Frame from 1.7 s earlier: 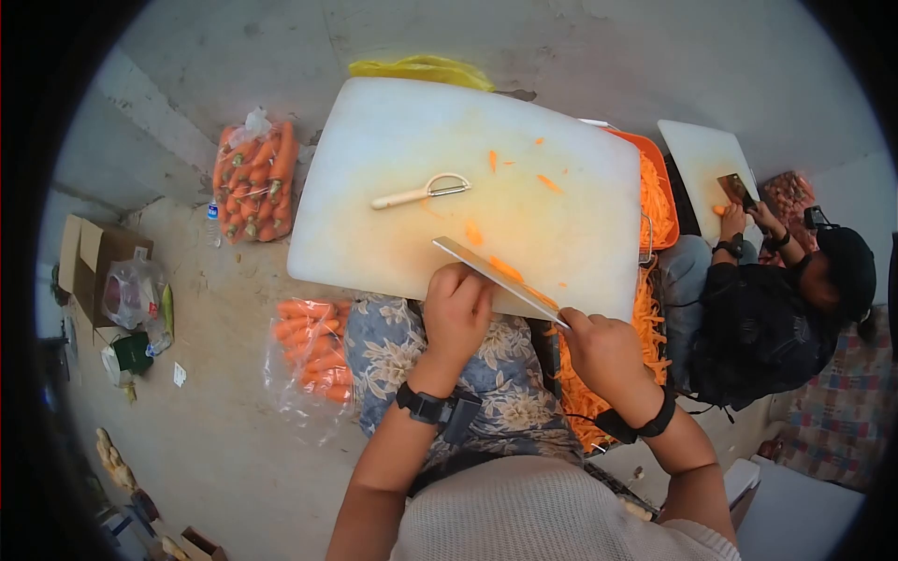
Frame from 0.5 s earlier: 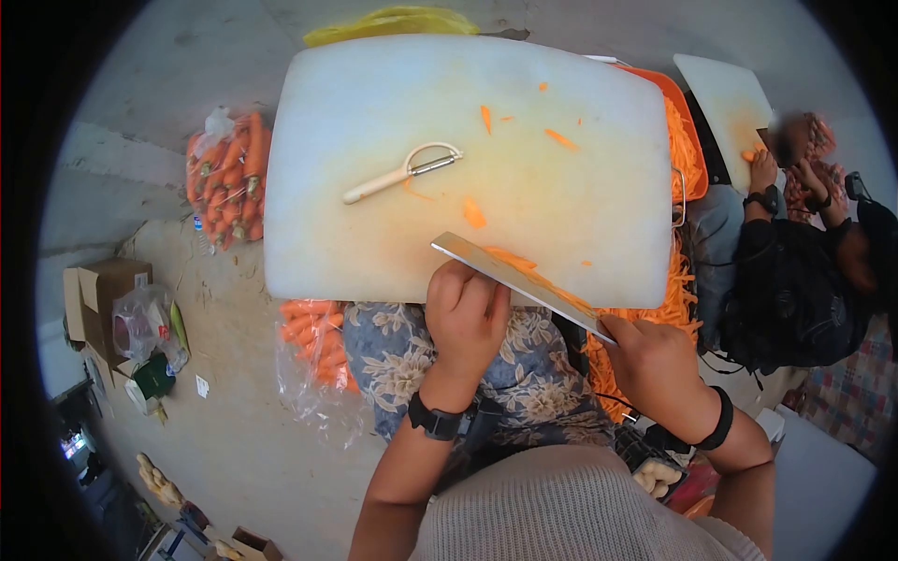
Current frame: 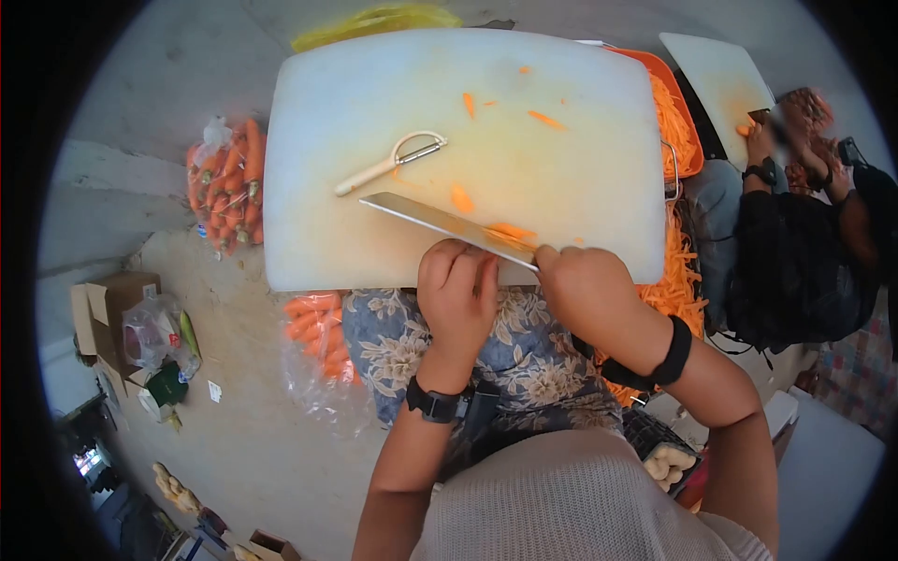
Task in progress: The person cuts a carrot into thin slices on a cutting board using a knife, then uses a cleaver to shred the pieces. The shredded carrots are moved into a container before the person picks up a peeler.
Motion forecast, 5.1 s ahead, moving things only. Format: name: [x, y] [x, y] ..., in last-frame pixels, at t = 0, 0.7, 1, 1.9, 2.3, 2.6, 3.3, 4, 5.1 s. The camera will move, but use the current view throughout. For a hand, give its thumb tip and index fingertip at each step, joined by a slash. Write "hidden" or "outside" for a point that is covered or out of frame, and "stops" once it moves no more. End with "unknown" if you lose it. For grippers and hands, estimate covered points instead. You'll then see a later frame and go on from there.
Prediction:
steel cleaver: [452, 227] [489, 253] [453, 228] [467, 236] [446, 226] [465, 248] [454, 231] [451, 219] [451, 236]
peeled carrot: [502, 237] [498, 239] [502, 236] [500, 235] [498, 232] [496, 233] [493, 230] [500, 227] [486, 229]
left hand: [494, 264]/[484, 255] [486, 265]/[480, 253] [488, 261]/[482, 251] [485, 263]/[479, 256] [485, 262]/[477, 251] [483, 266]/[473, 260] [483, 260]/[477, 257] stops
right hand: [559, 279]/[559, 274] [596, 318]/[597, 308] [556, 286]/[555, 279] [573, 303]/[574, 297] [552, 290]/[552, 284] [578, 318]/[583, 314] [561, 292]/[562, 285] [536, 279]/[534, 272] [547, 294]/[567, 295]

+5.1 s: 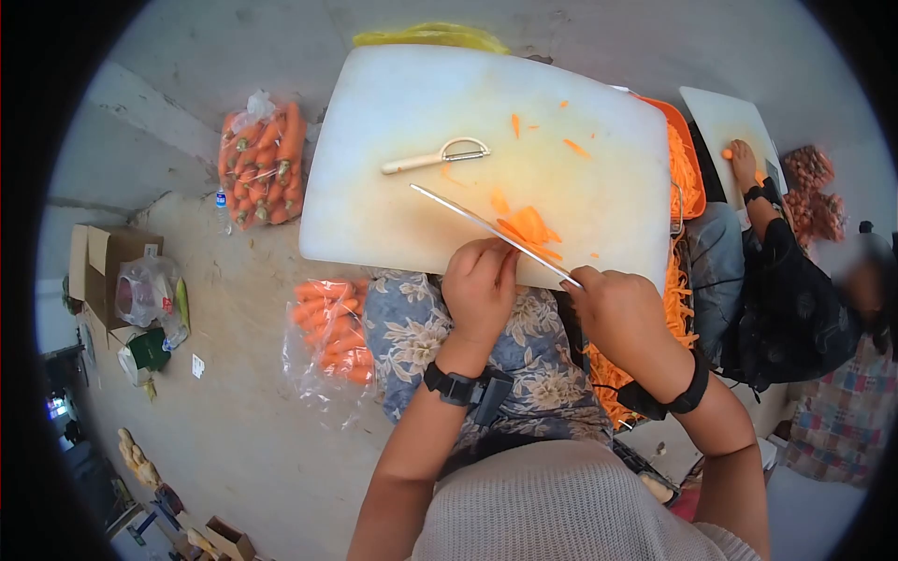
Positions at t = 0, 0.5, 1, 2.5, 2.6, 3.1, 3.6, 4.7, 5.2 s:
steel cleaver: [494, 231] [499, 234] [489, 208] [470, 196] [478, 189] [492, 196] [491, 209] [494, 214] [473, 198]
left hand: [512, 256]/[508, 248] [509, 257]/[505, 251] [509, 256]/[506, 246] [504, 252]/[501, 240] [509, 253]/[504, 244] [510, 252]/[504, 242] [510, 252]/[506, 244] [508, 253]/[507, 244] [499, 244]/[495, 234]
right hand: [572, 292]/[589, 295] [572, 288]/[591, 291] [556, 274]/[578, 285] [529, 254]/[543, 256] [532, 249]/[549, 252] [548, 259]/[575, 273] [555, 269]/[578, 278] [560, 273]/[585, 284] [532, 258]/[554, 265]

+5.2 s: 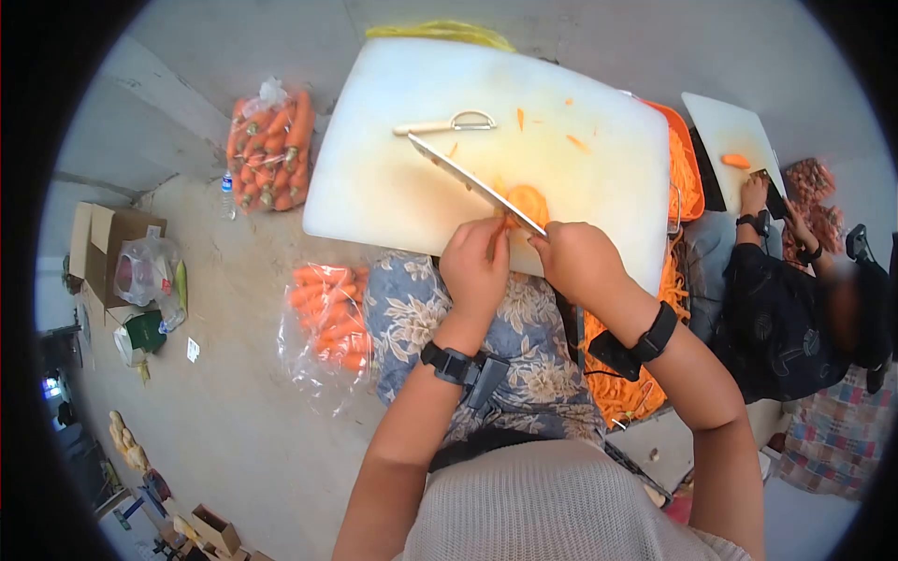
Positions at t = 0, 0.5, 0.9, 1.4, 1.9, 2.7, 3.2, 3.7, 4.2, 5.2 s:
steel cleaver: [477, 184] [470, 169] [490, 178] [478, 182] [481, 182] [533, 189] [530, 199] [508, 200] [503, 201] [487, 187]
left hand: [501, 230]/[497, 220] [504, 227]/[501, 218] [504, 228]/[501, 219] [501, 228]/[500, 221] [507, 227]/[502, 218] [515, 229]/[504, 207] [516, 251]/[507, 221] [512, 243]/[510, 218] [509, 234]/[506, 214] [508, 236]/[508, 215]
right hand: [532, 244]/[554, 253] [521, 223]/[542, 231] [546, 241]/[573, 253] [542, 241]/[565, 250] [535, 238]/[556, 248] [587, 245]/[598, 250] [586, 250]/[601, 255] [575, 252]/[593, 259] [570, 245]/[589, 248] [545, 237]/[565, 246]

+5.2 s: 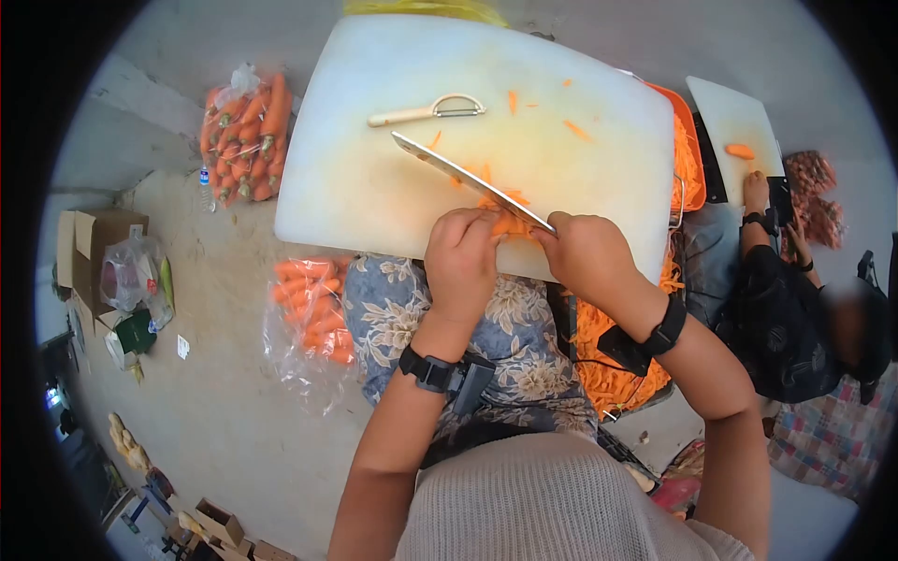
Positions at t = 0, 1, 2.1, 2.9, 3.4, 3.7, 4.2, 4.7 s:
steel cleaver: [473, 180] [488, 160] [491, 181] [482, 166] [471, 173] [466, 176] [465, 168] [479, 159]
right hand: [537, 236]/[559, 244] [542, 232]/[562, 245] [553, 249]/[574, 260] [545, 241]/[570, 249] [530, 243]/[552, 252] [522, 238]/[542, 244] [531, 240]/[542, 238] [528, 222]/[552, 229]

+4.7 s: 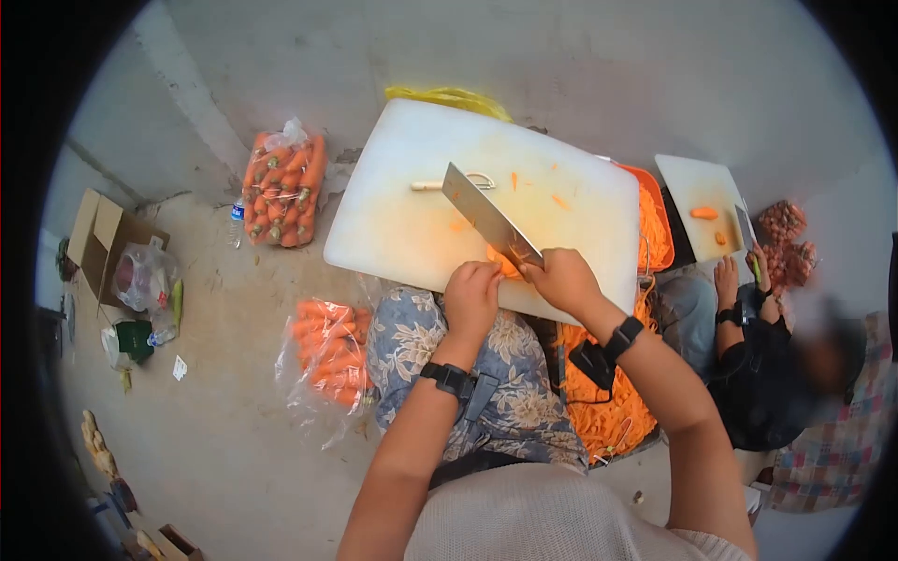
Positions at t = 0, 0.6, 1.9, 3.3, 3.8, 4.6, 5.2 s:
steel cleaver: [491, 220] [496, 236] [500, 235] [496, 231] [479, 228] [486, 271] [585, 213]
peeled carrot: [504, 264] [509, 265] [514, 265] [515, 250] [514, 243] [530, 253] hidden
left hand: [497, 275]/[494, 267] [502, 277]/[498, 267] [499, 274]/[496, 268] [498, 277]/[496, 265] [497, 275]/[495, 262] [419, 249]/[400, 217] [416, 276]/[386, 237]
right hand: [525, 268]/[543, 275] [541, 284]/[560, 293] [541, 287]/[558, 294] [533, 286]/[548, 293] [523, 282]/[530, 284] [525, 307]/[541, 305] [599, 248]/[606, 263]

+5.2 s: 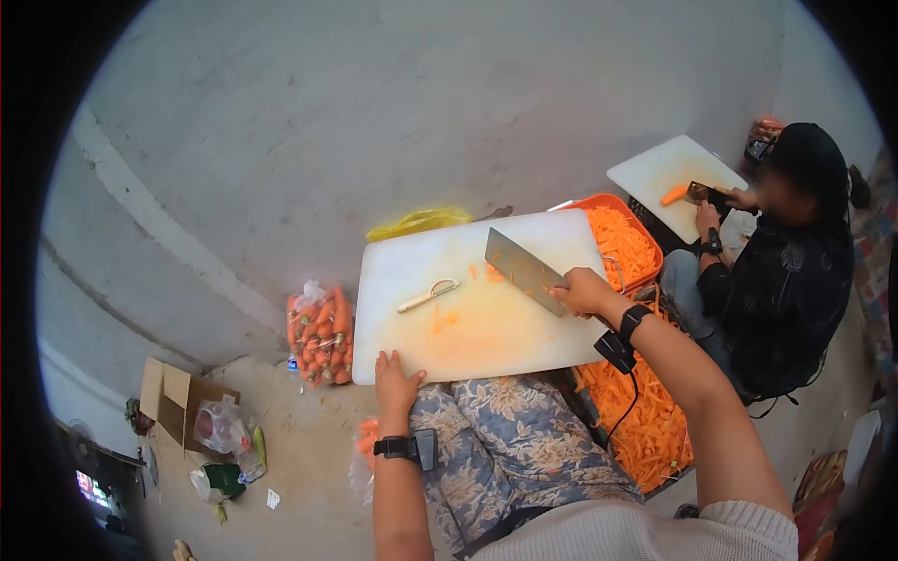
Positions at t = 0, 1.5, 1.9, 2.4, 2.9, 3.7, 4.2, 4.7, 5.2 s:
steel cleaver: [525, 271] [535, 262] [582, 223] [526, 236] [538, 241] [442, 326] [491, 278] [604, 205] [457, 313]
cream vegetable peeler: [428, 296] [428, 296] [428, 296] [428, 296] [428, 296] [372, 328] [387, 332] [399, 330] [395, 338]
left hand: [423, 375]/[393, 353] [420, 379]/[391, 357] [420, 378]/[392, 355] [419, 377]/[391, 356] [418, 378]/[393, 359] [377, 350]/[363, 347] [385, 357]/[376, 350] [399, 354]/[387, 349] [395, 367]/[384, 355]
right hand: [549, 293]/[567, 301] [568, 278]/[579, 274] [601, 241]/[612, 244] [534, 251]/[548, 265] [545, 255]/[557, 265] [473, 345]/[482, 349] [510, 299]/[522, 305] [613, 231]/[627, 229] [478, 328]/[490, 333]

